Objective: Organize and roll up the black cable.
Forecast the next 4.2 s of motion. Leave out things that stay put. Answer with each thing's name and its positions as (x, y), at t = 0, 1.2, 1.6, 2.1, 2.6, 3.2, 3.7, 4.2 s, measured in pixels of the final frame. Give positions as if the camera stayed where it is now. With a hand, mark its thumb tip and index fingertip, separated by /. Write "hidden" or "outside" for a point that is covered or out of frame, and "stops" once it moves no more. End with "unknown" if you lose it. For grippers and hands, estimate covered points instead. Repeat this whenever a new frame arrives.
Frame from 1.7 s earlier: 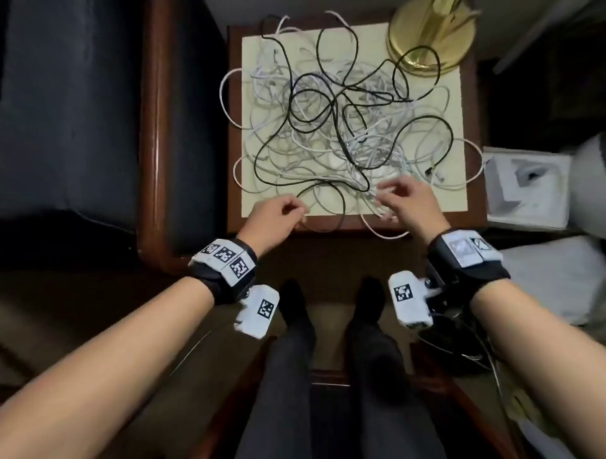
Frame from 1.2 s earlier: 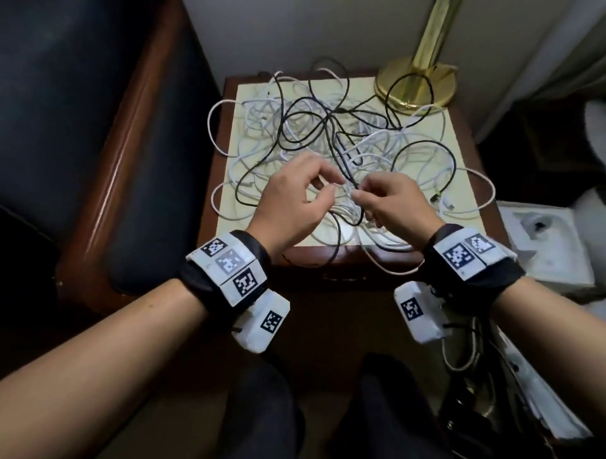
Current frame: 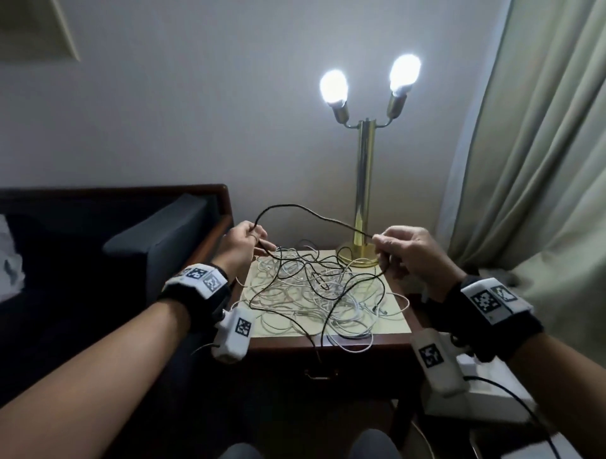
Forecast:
black cable: (314, 213) (330, 268) (335, 236) (288, 307) (283, 272) (290, 264) (289, 277) (294, 286)
left hand: (259, 225)/(264, 236) (265, 268)/(271, 278) (312, 231)/(326, 228) (287, 272)/(276, 291) (279, 303)/(282, 283) (220, 232)/(219, 266) (279, 301)/(281, 269) (236, 269)/(209, 287)
right hand: (374, 237)/(378, 251) (389, 281)/(409, 291) (344, 301)/(337, 280) (303, 330)/(285, 309) (295, 261)/(296, 259) (351, 289)/(353, 293) (293, 266)/(291, 262) (345, 336)/(354, 341)

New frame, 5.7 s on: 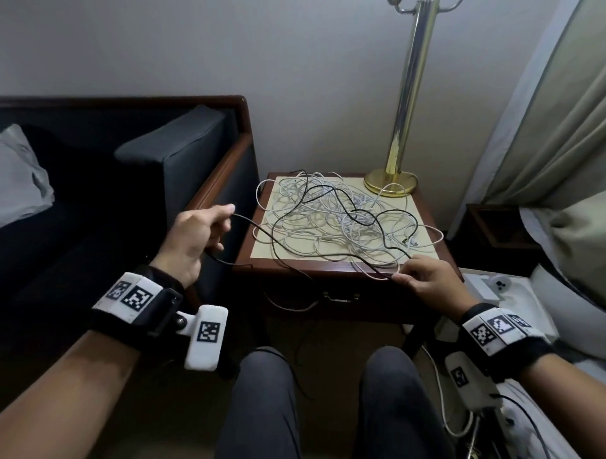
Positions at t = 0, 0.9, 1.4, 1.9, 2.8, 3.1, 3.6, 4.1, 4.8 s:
black cable: (317, 255) (328, 250) (317, 195) (319, 209) (352, 285) (344, 291) (352, 299) (367, 305) (381, 262)
left hand: (233, 207)/(233, 220) (303, 252)/(278, 277) (262, 217)/(253, 248) (210, 205)/(215, 218) (343, 284)/(343, 296) (293, 271)/(272, 290) (279, 264)/(269, 250) (354, 313)/(353, 333) (316, 265)/(308, 244)
right hand: (393, 278)/(403, 283) (356, 255)/(354, 254) (383, 154)/(379, 149) (422, 201)/(419, 199) (358, 291)/(359, 278) (400, 310)/(407, 312) (405, 298)/(413, 305) (377, 313)/(380, 315) (408, 279)/(405, 297)

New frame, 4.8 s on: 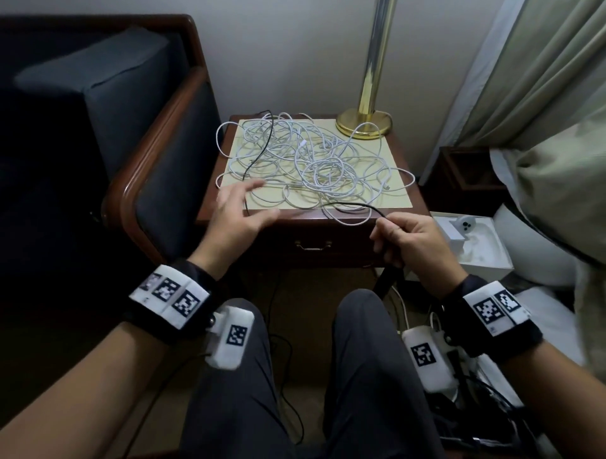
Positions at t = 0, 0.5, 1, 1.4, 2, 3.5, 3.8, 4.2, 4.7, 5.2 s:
black cable: (350, 203) (358, 237) (335, 232) (345, 258) (296, 234) (301, 267) (281, 243) (258, 237) (309, 303) (311, 291)
left hand: (279, 210)/(271, 188) (345, 272)/(350, 254) (265, 239)/(268, 252) (337, 256)/(330, 270) (192, 218)/(200, 230) (278, 256)/(278, 278) (238, 236)/(231, 256) (216, 227)/(229, 240) (301, 286)/(308, 309) (302, 279)/(308, 306)
right hand: (378, 220)/(374, 239) (393, 203)/(381, 212) (412, 233)/(410, 244) (333, 295)/(336, 276) (382, 270)/(397, 270) (336, 286)/(337, 306) (357, 284)/(361, 283) (336, 308)/(345, 314) (318, 307)/(322, 330) (319, 298)/(329, 321)

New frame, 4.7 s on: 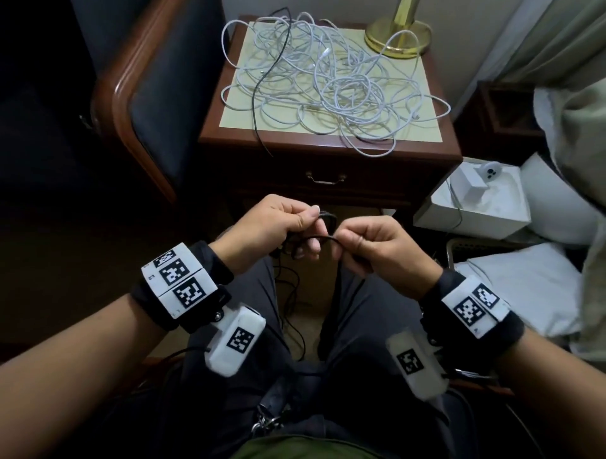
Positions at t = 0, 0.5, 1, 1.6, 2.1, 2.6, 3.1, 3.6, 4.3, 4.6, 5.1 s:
black cable: (324, 227) (326, 215) (295, 163) (296, 172) (326, 232) (324, 232) (279, 158) (296, 166) (322, 249) (306, 198) (262, 158)
left hand: (316, 210)/(322, 234) (318, 202)/(323, 230) (265, 152)/(258, 174) (276, 161)/(294, 182) (325, 213)/(326, 240) (323, 213)/(323, 246) (235, 135)/(228, 154) (272, 155)/(292, 172) (334, 225)/(328, 252) (284, 174)/(271, 194) (216, 138)/(219, 152)
right hand: (335, 231)/(335, 256) (334, 224)/(343, 248) (341, 232)/(356, 233) (321, 262)/(328, 279) (331, 231)/(338, 248) (335, 230)/(341, 235) (363, 214)/(376, 216) (325, 254)/(332, 270) (328, 233)/(338, 245) (343, 235)/(359, 228) (347, 233)/(360, 237)

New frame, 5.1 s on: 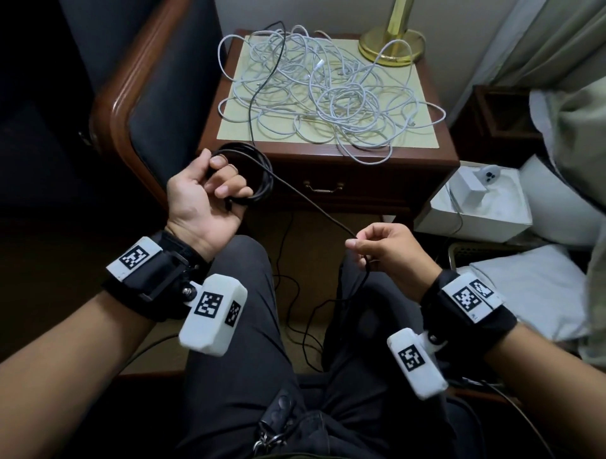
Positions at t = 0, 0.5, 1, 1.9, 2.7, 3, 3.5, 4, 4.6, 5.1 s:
black cable: (258, 170) (281, 186) (324, 251) (252, 166) (306, 211) (323, 237) (325, 244) (300, 197) (270, 185) (297, 208)
left hand: (212, 152)/(215, 166) (277, 178)/(289, 194) (332, 240)/(332, 261) (208, 153)/(202, 168) (310, 212)/(320, 228) (322, 226)/(331, 246) (320, 227)/(317, 257) (272, 163)/(263, 200) (245, 155)/(260, 174) (307, 209)/(311, 226)
right hand: (346, 243)/(358, 246) (324, 268)/(332, 284) (338, 246)/(338, 261) (352, 238)/(371, 238) (325, 267)/(336, 293) (339, 241)/(345, 265) (324, 263)/(325, 236) (334, 264)/(349, 251) (325, 267)/(335, 281) (315, 285)/(326, 308)

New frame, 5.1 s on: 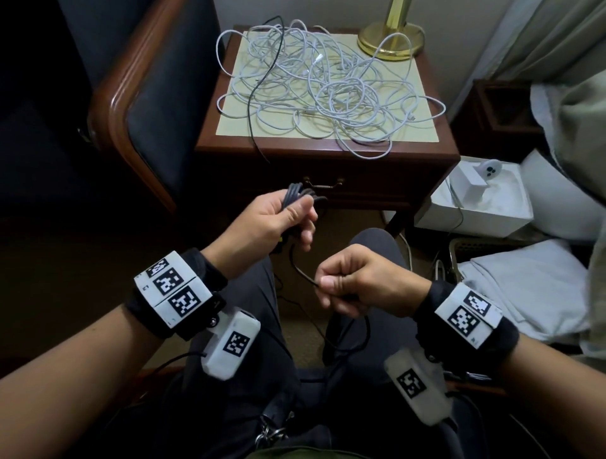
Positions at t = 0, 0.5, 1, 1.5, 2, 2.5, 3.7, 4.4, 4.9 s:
black cable: (296, 201) (321, 256) (328, 231) (323, 245) (327, 264) (255, 159) (316, 223) (329, 217) (325, 217)
left hand: (306, 202)/(311, 219) (329, 239)/(321, 264) (321, 211)/(302, 235) (328, 230)/(324, 241) (329, 253)/(319, 272) (214, 129)/(224, 152) (327, 221)/(322, 238) (305, 197)/(309, 221) (307, 199)/(307, 220)
right hand: (315, 278)/(326, 301) (324, 246)/(333, 229) (338, 250)/(340, 255) (333, 258)/(333, 262) (332, 274)/(329, 269) (341, 242)/(358, 239) (346, 218)/(350, 240) (337, 245)/(324, 232) (351, 221)/(337, 231)

